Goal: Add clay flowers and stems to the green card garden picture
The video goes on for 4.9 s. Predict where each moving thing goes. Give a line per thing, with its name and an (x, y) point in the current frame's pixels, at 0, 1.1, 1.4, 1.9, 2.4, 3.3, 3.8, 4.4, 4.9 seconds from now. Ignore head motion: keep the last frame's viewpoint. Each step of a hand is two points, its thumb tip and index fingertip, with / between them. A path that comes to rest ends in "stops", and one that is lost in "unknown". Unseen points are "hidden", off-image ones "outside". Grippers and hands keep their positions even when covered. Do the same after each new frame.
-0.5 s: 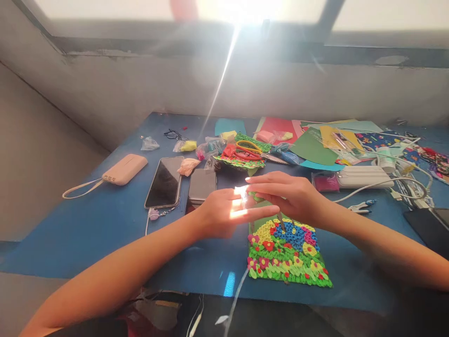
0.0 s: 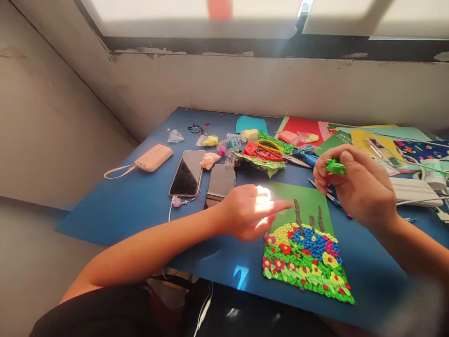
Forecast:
bright green clay lump: (335, 168) (333, 200) (333, 206) (325, 207) (326, 211) (290, 218) (289, 225) stops
left hand: (271, 214)/(289, 208) (298, 171)/(305, 177) (312, 148)/(322, 153) (311, 138)/(312, 138) (183, 174)/(194, 173) (300, 217)/(295, 222) (298, 233)/(298, 227) (297, 239)/(294, 221) (301, 238)/(292, 216)
right hand: (331, 155)/(315, 172) (331, 204)/(319, 198) (327, 209)/(319, 201) (323, 208)/(316, 201) (321, 215)/(310, 198) (313, 201)/(303, 209) (307, 205)/(308, 221) (304, 212)/(306, 226) (299, 222)/(302, 234)

